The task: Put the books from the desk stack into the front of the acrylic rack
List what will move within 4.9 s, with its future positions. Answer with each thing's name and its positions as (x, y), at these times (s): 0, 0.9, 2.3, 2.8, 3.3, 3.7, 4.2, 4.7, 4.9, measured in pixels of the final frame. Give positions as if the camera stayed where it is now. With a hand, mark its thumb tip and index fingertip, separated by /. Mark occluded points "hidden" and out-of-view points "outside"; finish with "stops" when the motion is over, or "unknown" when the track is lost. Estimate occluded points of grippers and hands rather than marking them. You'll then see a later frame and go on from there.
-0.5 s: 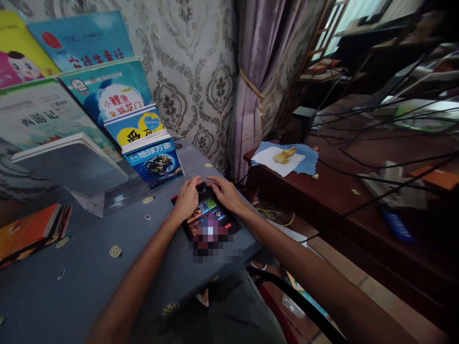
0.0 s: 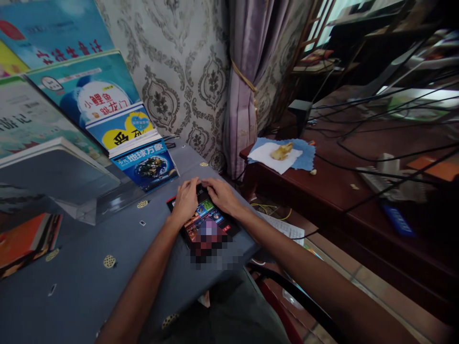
red folk culture book with black back cover: (204, 219) (204, 219) (204, 219) (204, 219) (204, 219) (199, 220) (194, 224) (182, 180) (196, 209)
left hand: (193, 192)/(200, 179) (199, 200)/(210, 189) (217, 233)/(235, 221) (217, 253)/(235, 241) (204, 258)/(220, 243) (178, 223)/(176, 209) (171, 218)/(168, 205) (151, 199)/(150, 189) (170, 226)/(180, 226)
right hand: (208, 188)/(199, 183) (217, 197)/(206, 190) (242, 224)/(230, 218) (245, 235)/(234, 228) (231, 228)/(220, 224) (213, 211)/(206, 202) (206, 204)/(202, 198) (201, 185)/(196, 181) (209, 209)/(200, 198)

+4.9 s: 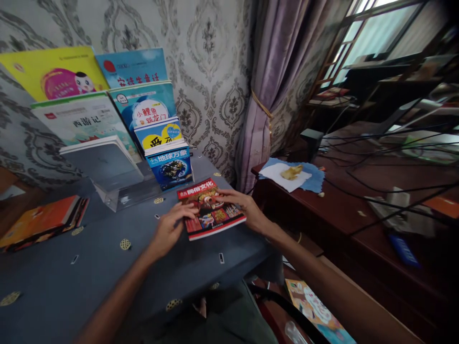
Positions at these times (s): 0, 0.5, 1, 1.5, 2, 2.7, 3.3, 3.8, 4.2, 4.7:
red folk culture book with black back cover: (209, 208) (211, 221) stops
left hand: (186, 218)/(195, 219) (182, 223)/(193, 220) (174, 211)/(182, 200) (174, 212)/(182, 203) (173, 213)/(182, 203) (207, 199)/(217, 194) (215, 206)/(221, 201) (219, 214)/(228, 210) (226, 225)/(234, 221) (232, 242)/(244, 236)
right hand: (221, 209)/(214, 200) (230, 218)/(216, 213) (194, 214)/(184, 205) (186, 213)/(183, 200) (202, 201)/(198, 192) (214, 179)/(209, 179) (213, 180)/(207, 180) (213, 181)/(207, 182) stops

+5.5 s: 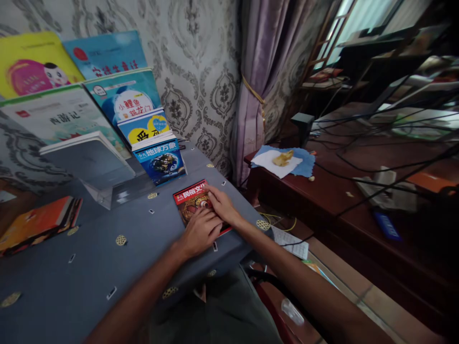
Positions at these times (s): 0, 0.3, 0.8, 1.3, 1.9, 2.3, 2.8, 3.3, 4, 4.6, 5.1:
red folk culture book with black back cover: (201, 210) (201, 210) (202, 213) (201, 211) (185, 204) (168, 197) (165, 197) (162, 198) (152, 198) (119, 193) (95, 171)
left hand: (221, 224)/(226, 224) (198, 217)/(201, 207) (176, 208)/(167, 197) (184, 200)/(185, 199) (161, 190)/(172, 191) (137, 189)/(156, 186) (135, 196)/(148, 191) (129, 197)/(148, 191) unknown
right hand: (207, 192)/(199, 188) (208, 195)/(200, 190) (210, 194)/(202, 189) (209, 189)/(206, 183) (194, 176)/(192, 184) (184, 177)/(177, 180) (180, 186)/(173, 182) (176, 187)/(169, 185) (165, 187)/(162, 190) (133, 183)/(131, 190) (116, 163)/(114, 169)

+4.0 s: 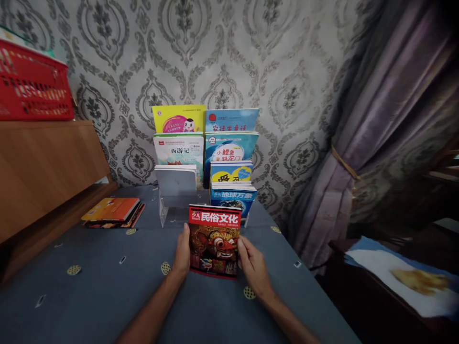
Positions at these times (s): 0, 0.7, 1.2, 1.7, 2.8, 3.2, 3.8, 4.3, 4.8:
red folk culture book with black back cover: (214, 242) (184, 218) (178, 192) (174, 178) (180, 179) (179, 178) (179, 185) stops
right hand: (236, 240)/(226, 238) (202, 217)/(195, 221) (196, 193)/(190, 196) (195, 185)/(188, 175) (193, 189)/(195, 172) (195, 189)/(197, 171) (192, 195)/(192, 183) stops

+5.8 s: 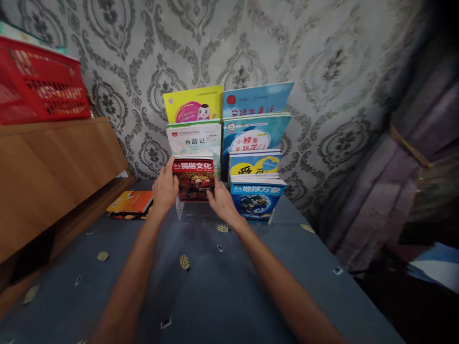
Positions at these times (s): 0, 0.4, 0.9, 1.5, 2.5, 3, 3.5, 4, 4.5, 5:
orange and yellow book: (131, 202) (131, 202) (131, 202) (131, 202) (134, 207) (135, 209) (135, 213) (140, 224) (143, 229) (147, 241)
left hand: (175, 176)/(173, 156) (173, 193)/(170, 171) (154, 220)/(159, 214) (136, 199)/(132, 199) unknown
right hand: (209, 190)/(212, 176) (206, 189)/(213, 167) (194, 213)/(194, 192) (195, 261)/(188, 250) (196, 261)/(189, 250) (194, 260)/(189, 250) (194, 260)/(189, 250) (194, 259)/(188, 251) (216, 259)/(208, 252) (275, 245)/(265, 240)

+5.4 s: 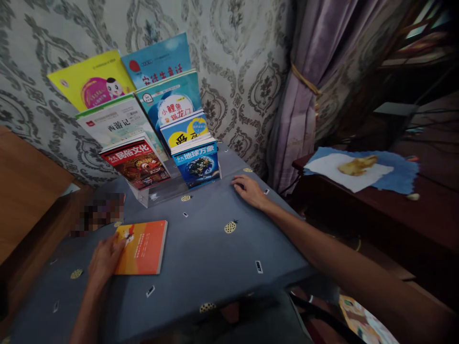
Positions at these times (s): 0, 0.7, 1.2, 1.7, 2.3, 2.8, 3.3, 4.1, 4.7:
orange and yellow book: (135, 247) (183, 247) (231, 240) (247, 231) (252, 231) stops
left hand: (121, 238)/(117, 234) (159, 241)/(156, 235) (196, 236)/(196, 231) (226, 252)/(218, 223) (212, 219)/(218, 207) (219, 214)/(221, 205) (221, 216)/(222, 205) (230, 230)/(219, 202) (231, 231)/(220, 203)
right hand: (235, 186)/(229, 185) (245, 176)/(239, 175) (257, 171)/(250, 170) (234, 211)/(228, 204) (273, 238)/(268, 219) (253, 234)/(245, 218) (242, 207)/(238, 192) (235, 209)/(229, 198) (233, 208)/(230, 193)

